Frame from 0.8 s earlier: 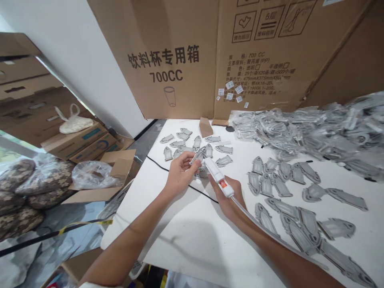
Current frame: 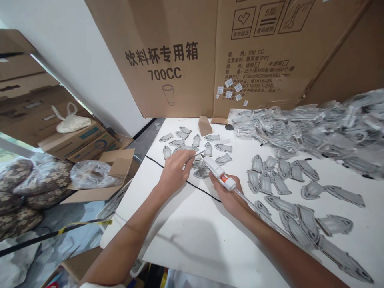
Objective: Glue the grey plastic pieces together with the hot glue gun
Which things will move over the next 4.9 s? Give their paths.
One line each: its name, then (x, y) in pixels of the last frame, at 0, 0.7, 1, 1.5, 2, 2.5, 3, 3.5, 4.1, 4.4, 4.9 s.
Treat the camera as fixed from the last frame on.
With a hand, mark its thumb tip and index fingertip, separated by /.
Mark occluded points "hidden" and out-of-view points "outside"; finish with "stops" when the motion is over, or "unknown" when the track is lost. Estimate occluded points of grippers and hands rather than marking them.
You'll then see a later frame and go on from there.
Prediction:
grey plastic piece: (192, 158) (190, 150) (184, 153) (189, 156) (191, 158) (191, 157) (192, 156) (191, 156) (191, 156) (191, 157) (165, 148)
left hand: (195, 160)/(199, 157) (195, 155)/(190, 152) (196, 156)/(189, 148) (197, 157)/(188, 156) (199, 158)/(190, 157) (199, 158)/(187, 159) (198, 158)/(183, 159) (199, 158)/(183, 158) (198, 157)/(183, 158) (197, 158)/(185, 162) (173, 147)/(164, 146)

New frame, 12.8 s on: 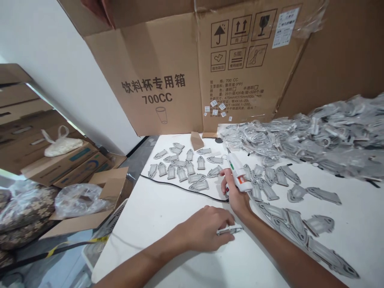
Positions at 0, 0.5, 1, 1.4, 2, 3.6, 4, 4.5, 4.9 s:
white hot glue gun: (238, 171) (218, 179) (213, 182) (215, 182) (217, 183) hidden (212, 183) stops
grey plastic piece: (229, 230) (187, 163) (194, 165) (196, 164) (196, 165) (185, 169) (187, 168) stops
left hand: (235, 245)/(231, 231) (193, 164)/(191, 168) (199, 169)/(196, 167) (198, 170)/(197, 168) (199, 171)/(198, 169) (196, 167)/(189, 165) stops
right hand: (228, 168)/(220, 176) (211, 179)/(215, 188) (206, 183)/(213, 192) (208, 184)/(215, 193) (211, 185)/(221, 196) unknown

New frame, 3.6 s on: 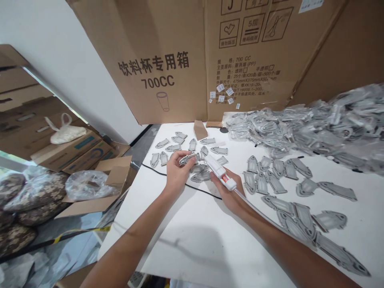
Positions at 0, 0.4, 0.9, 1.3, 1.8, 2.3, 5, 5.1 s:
white hot glue gun: hidden (216, 174) (212, 175) (212, 174) (213, 175) (214, 175) (242, 181) (242, 178)
grey plastic piece: (187, 159) (189, 158) (190, 159) (191, 159) (191, 159) (190, 159) (162, 143) (162, 143)
left hand: (198, 157)/(191, 155) (197, 157)/(192, 154) (197, 157)/(193, 154) (197, 157)/(193, 154) (196, 158)/(193, 154) (196, 157)/(193, 154) (240, 185)/(232, 180) (238, 183)/(232, 183)

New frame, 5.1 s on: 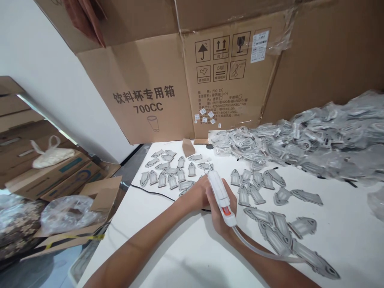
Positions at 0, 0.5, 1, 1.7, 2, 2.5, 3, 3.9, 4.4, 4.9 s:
white hot glue gun: (220, 194) (207, 193) (201, 192) (200, 192) (201, 193) (201, 192) (202, 193) (204, 190) (201, 194) (199, 193)
grey plastic piece: hidden (184, 174) (178, 175) (180, 176) (179, 177) (180, 177) (179, 176) (168, 173) (171, 180) (177, 180)
left hand: (222, 199)/(217, 199) (183, 173)/(182, 180) (181, 177)/(176, 173) (184, 179)/(178, 179) (183, 179)/(178, 179) (184, 179)/(178, 179) (182, 179)/(178, 179) (178, 175)/(173, 173) (180, 177)/(174, 176) (183, 178)/(177, 177)
right hand: (210, 188)/(213, 197) (201, 191)/(204, 199) (196, 193)/(202, 202) (196, 194)/(204, 203) (197, 195)/(205, 205) (197, 195)/(207, 205) (196, 195)/(205, 205) (196, 191)/(203, 204) (196, 195)/(205, 205) (195, 196)/(205, 205)

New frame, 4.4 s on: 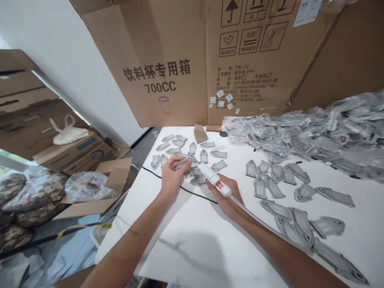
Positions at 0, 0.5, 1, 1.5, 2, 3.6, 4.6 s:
white hot glue gun: (214, 179) (212, 179) (213, 179) (213, 180) (213, 178) (243, 172) (221, 176)
grey plastic piece: (251, 169) (251, 169) (251, 169) (251, 169) (251, 169) hidden (196, 158)
left hand: (193, 161)/(186, 160) (197, 162)/(189, 161) (196, 162)/(189, 161) (195, 162)/(189, 161) (192, 164)/(192, 163) (249, 170)/(256, 161) (198, 159)/(195, 159)
right hand: (209, 180)/(218, 191) (208, 181)/(217, 191) (209, 181)/(218, 191) (209, 182)/(219, 192) (208, 182)/(215, 193) (232, 168)/(225, 169) (214, 174)/(215, 182)

